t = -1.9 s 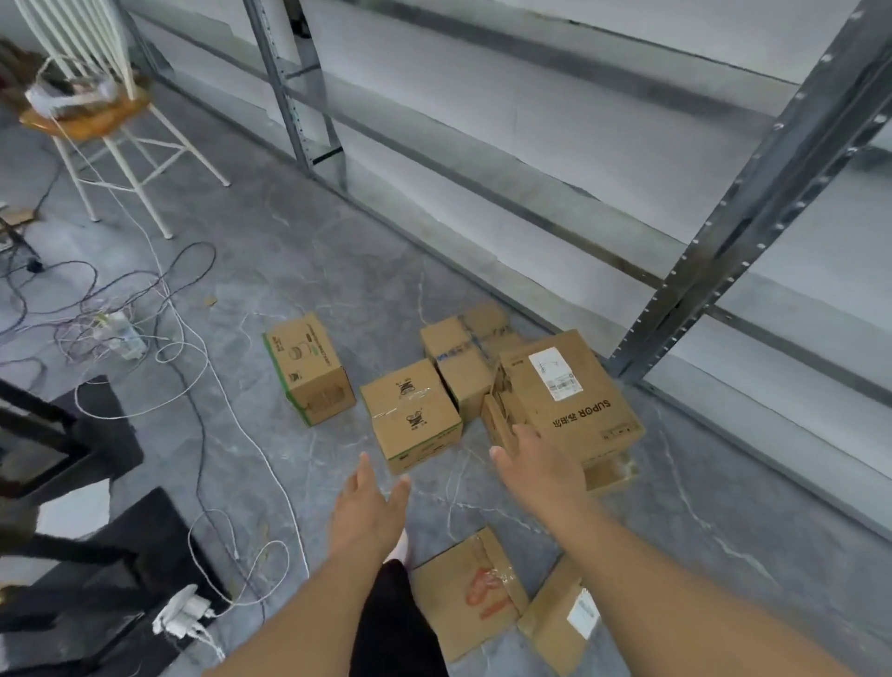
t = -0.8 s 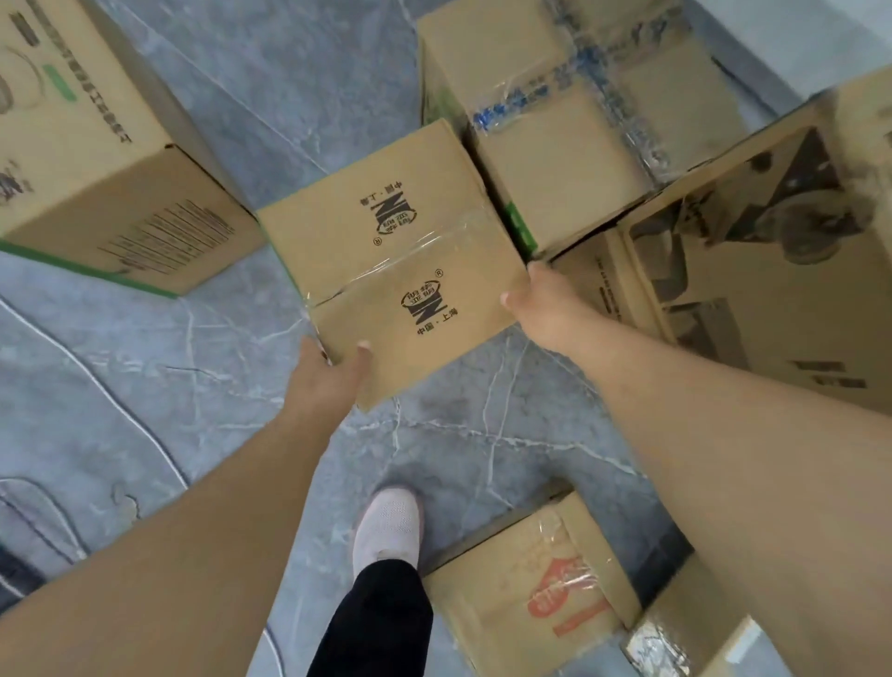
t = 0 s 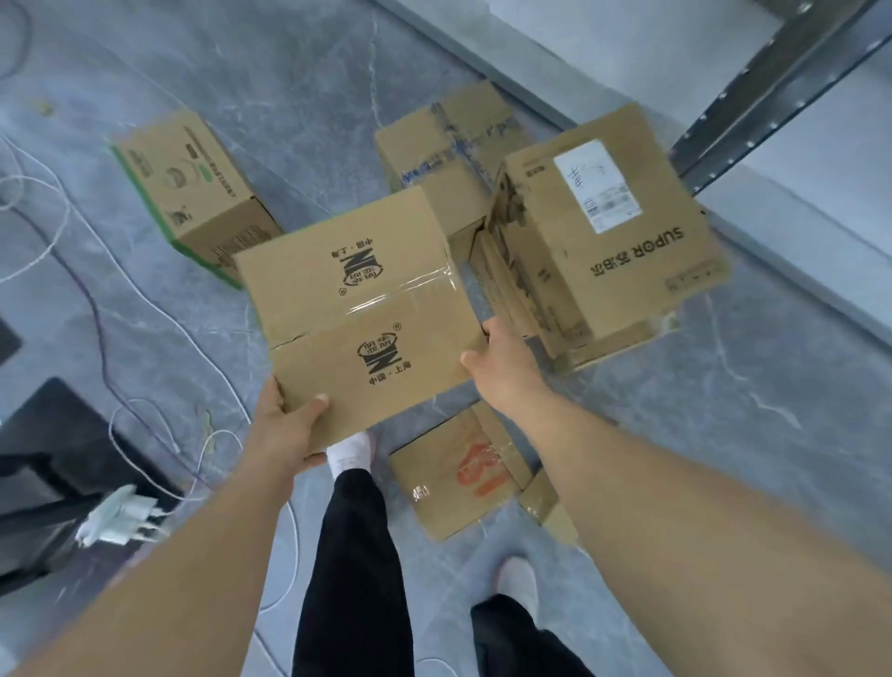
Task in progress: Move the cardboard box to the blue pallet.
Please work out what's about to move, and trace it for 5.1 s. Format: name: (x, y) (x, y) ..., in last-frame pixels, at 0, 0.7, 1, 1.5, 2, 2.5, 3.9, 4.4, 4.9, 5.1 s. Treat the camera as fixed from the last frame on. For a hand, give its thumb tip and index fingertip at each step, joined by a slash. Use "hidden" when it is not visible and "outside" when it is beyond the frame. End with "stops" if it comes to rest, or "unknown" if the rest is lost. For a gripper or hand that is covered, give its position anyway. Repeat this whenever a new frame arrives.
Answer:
brown carton with black logos and clear tape: (362, 314) (785, 676) outside hidden hidden hidden hidden hidden hidden hidden
left hand: (322, 392)/(296, 366) outside outside unknown
right hand: (467, 348)/(474, 333) outside unknown

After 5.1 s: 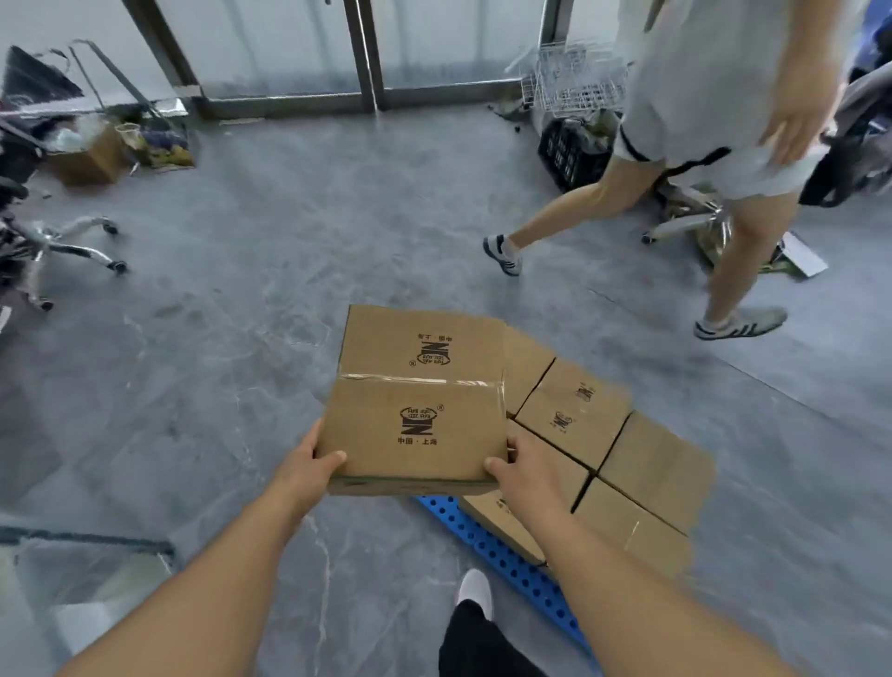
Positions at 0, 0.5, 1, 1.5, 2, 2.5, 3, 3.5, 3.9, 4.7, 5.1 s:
brown carton with black logos and clear tape: (418, 398) (411, 377) (421, 405) (438, 420) (443, 421) (438, 421) (430, 431) (444, 429) stops
left hand: (340, 452)/(333, 418) (345, 407)/(353, 382) (370, 423)/(374, 405) (389, 432)/(398, 416) (394, 431)/(406, 413) (395, 432)/(391, 411) (384, 460)/(373, 439) (395, 430)/(384, 419) (392, 439)/(392, 428) (438, 482)/(423, 449) (449, 487)/(429, 443)
right hand: (486, 455)/(489, 444) (453, 432)/(454, 432) (451, 454)/(450, 459) (464, 464)/(461, 471) (466, 464)/(465, 470) (460, 462)/(469, 466) (467, 477)/(463, 478) (458, 472)/(470, 451) (456, 470)/(468, 454) (467, 483)/(481, 478) (508, 491)/(524, 494)

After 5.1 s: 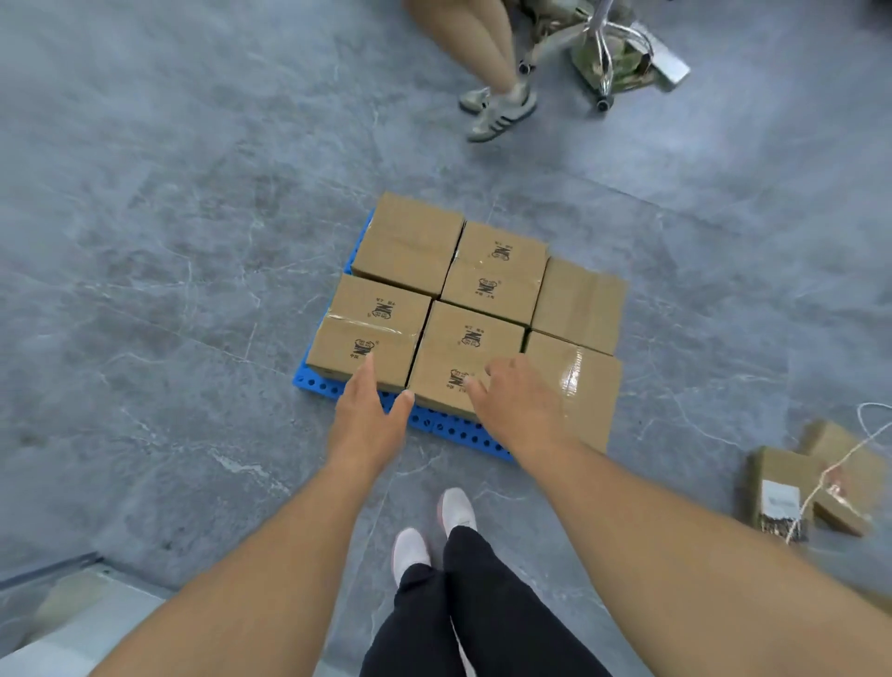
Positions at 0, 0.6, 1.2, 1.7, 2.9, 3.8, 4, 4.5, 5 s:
left hand: (406, 388)/(366, 348) (446, 406)/(372, 384) outside outside outside outside outside outside outside
right hand: (472, 369)/(487, 368) (531, 346)/(526, 332) (502, 562)/(498, 513) outside outside outside outside outside outside

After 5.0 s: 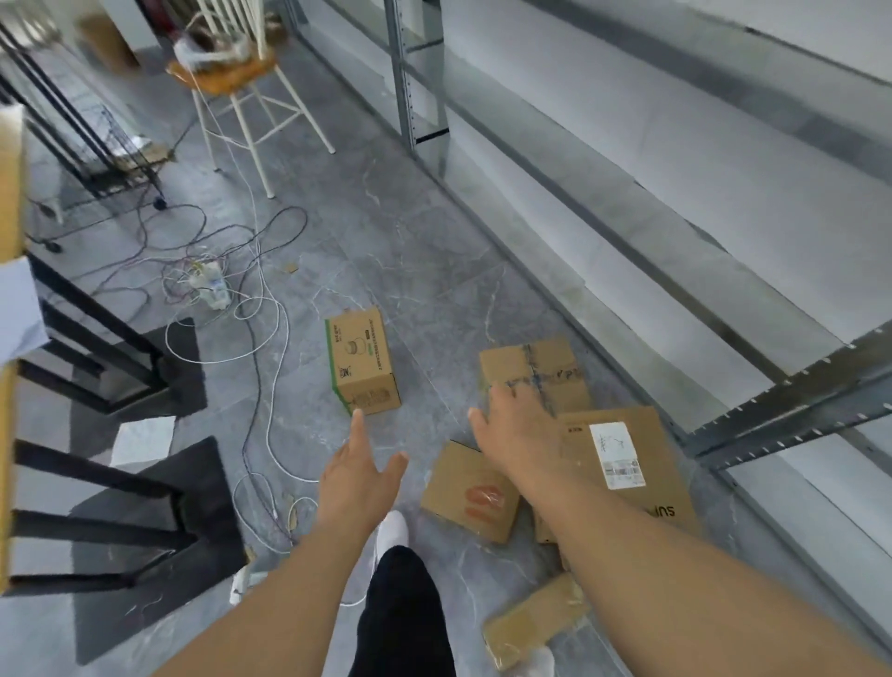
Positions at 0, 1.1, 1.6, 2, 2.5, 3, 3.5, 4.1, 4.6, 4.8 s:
brown carton with green stripe and lamp drawing: (361, 360) (359, 353) (371, 362) (416, 369) (560, 389) (619, 455) (618, 460) outside outside outside
left hand: (401, 445)/(352, 403) (340, 355)/(319, 355) (351, 360)/(345, 360) (380, 352)/(377, 352) (547, 374)/(546, 363) (654, 478)/(648, 446) (573, 451)/(567, 423) (734, 618)/(750, 559) outside outside
right hand: (475, 402)/(495, 395) (372, 353)/(388, 348) (385, 367)/(393, 363) (420, 370)/(436, 373) (590, 433)/(601, 429) (715, 497)/(695, 501) (652, 538)/(662, 542) outside unknown

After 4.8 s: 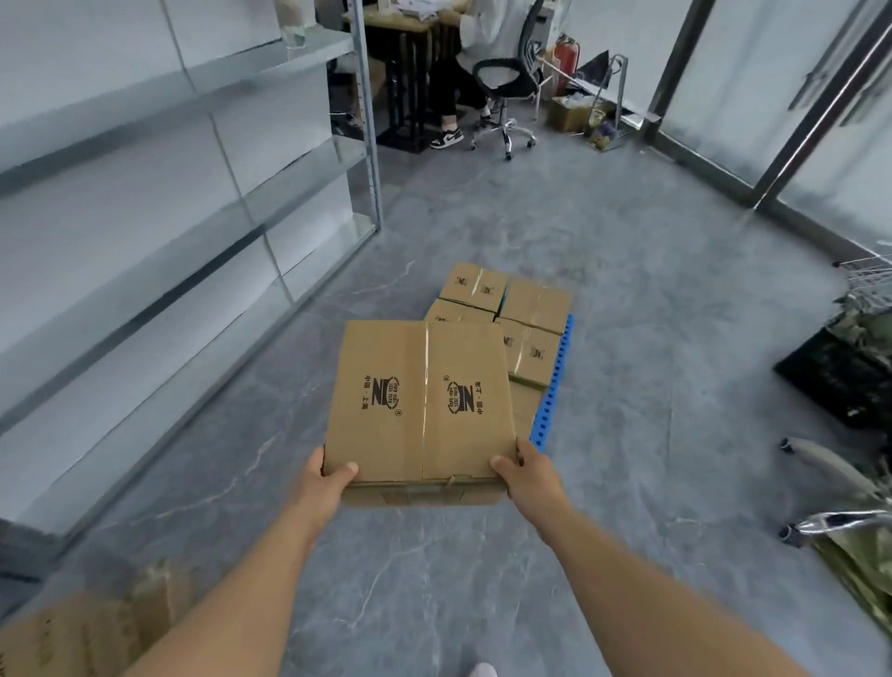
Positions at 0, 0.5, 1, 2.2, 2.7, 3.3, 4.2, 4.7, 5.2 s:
brown carton with green stripe and lamp drawing: (422, 408) (521, 399) (520, 374) (503, 392) (504, 387) stops
left hand: (353, 465)/(348, 450) (452, 428)/(434, 408) (469, 388)/(451, 375) (474, 417)/(464, 403) (456, 422)/(455, 416) (455, 416)/(452, 408) (433, 425)/(427, 413) (455, 380)/(453, 381) (462, 386)/(458, 384)
right hand: (496, 454)/(500, 449) (582, 456)/(583, 451) (563, 416)/(566, 412) (519, 435)/(526, 423) (520, 445)/(521, 437) (522, 443)/(523, 437) (519, 465)/(518, 463) (542, 447)/(537, 449) (536, 441)/(536, 428)

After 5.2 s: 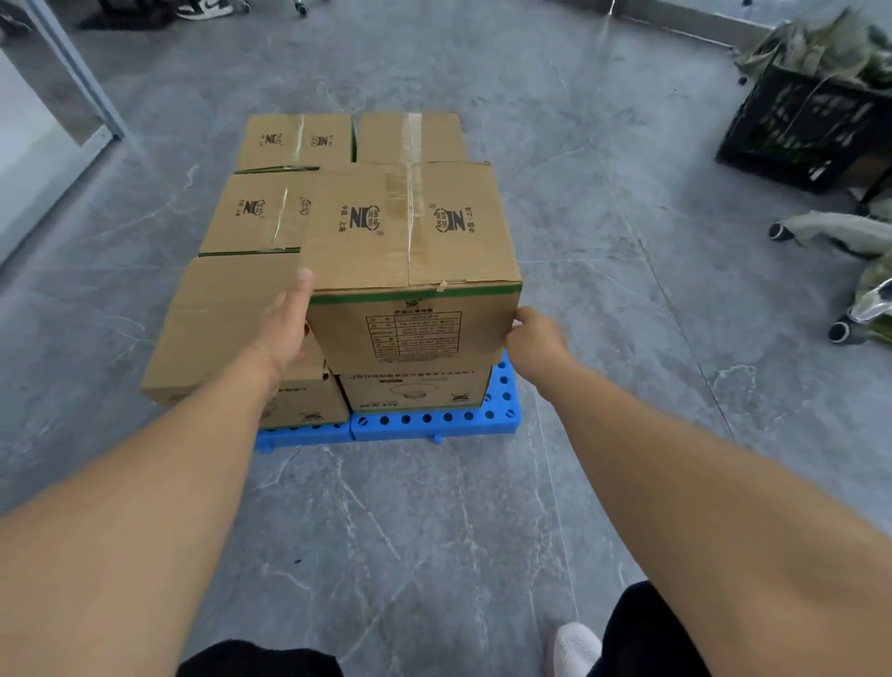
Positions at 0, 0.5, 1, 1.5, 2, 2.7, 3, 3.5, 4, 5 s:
brown carton with green stripe and lamp drawing: (411, 258) (430, 254) stops
left hand: (307, 266)/(307, 279) (270, 387)/(265, 388) outside unknown
right hand: (517, 331)/(504, 309) (406, 438)/(409, 443) (213, 473)/(205, 476) unknown

